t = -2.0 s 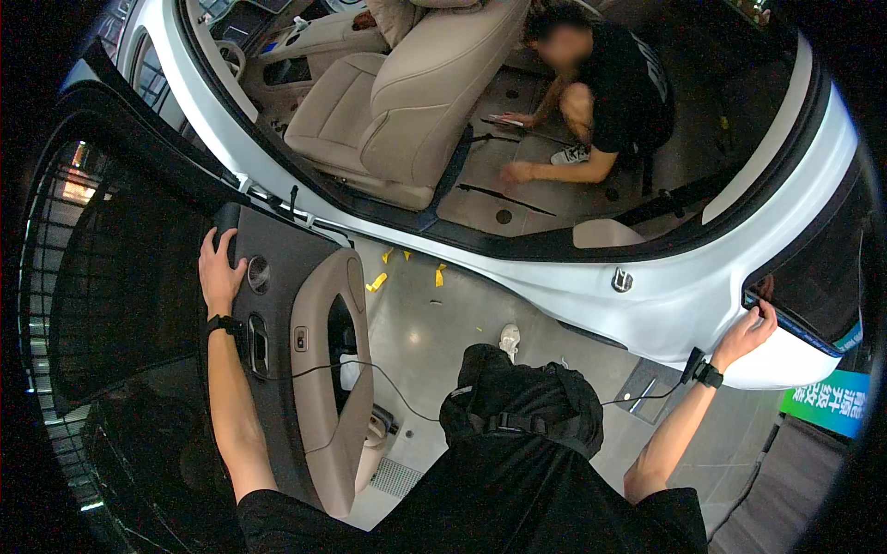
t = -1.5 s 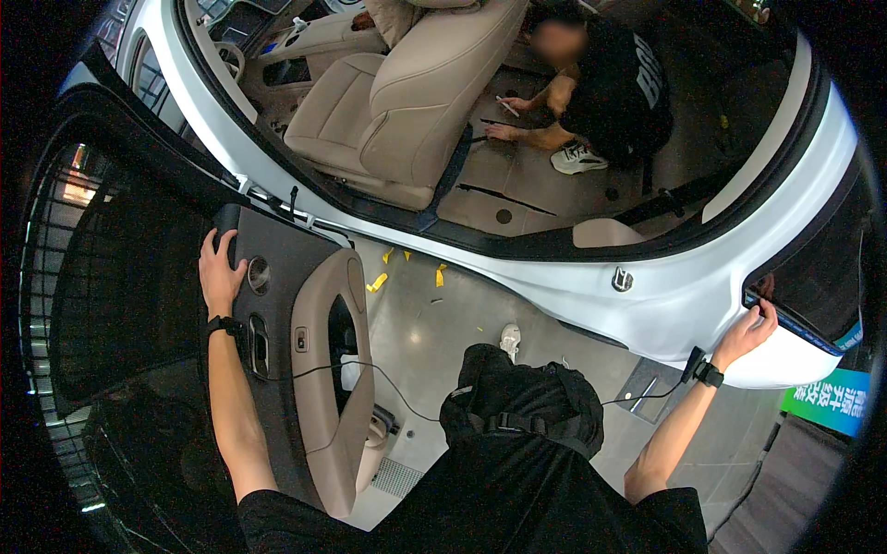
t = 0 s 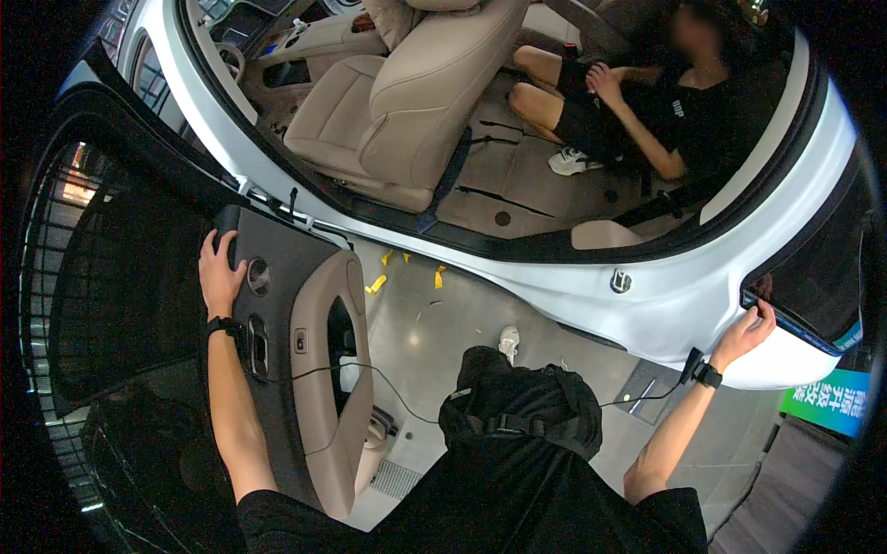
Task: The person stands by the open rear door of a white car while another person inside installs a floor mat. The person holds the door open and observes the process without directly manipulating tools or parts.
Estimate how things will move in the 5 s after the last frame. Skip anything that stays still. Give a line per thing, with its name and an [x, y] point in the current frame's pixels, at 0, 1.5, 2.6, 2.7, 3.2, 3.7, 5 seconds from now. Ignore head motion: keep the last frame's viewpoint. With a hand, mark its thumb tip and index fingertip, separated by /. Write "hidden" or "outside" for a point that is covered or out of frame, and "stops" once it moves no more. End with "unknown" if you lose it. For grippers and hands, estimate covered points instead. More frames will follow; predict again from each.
right hand: [755, 307]/[760, 301] [756, 307]/[762, 302] outside [606, 541]/[599, 553] [750, 319]/[752, 310] [755, 317]/[763, 308] [753, 311]/[761, 303]

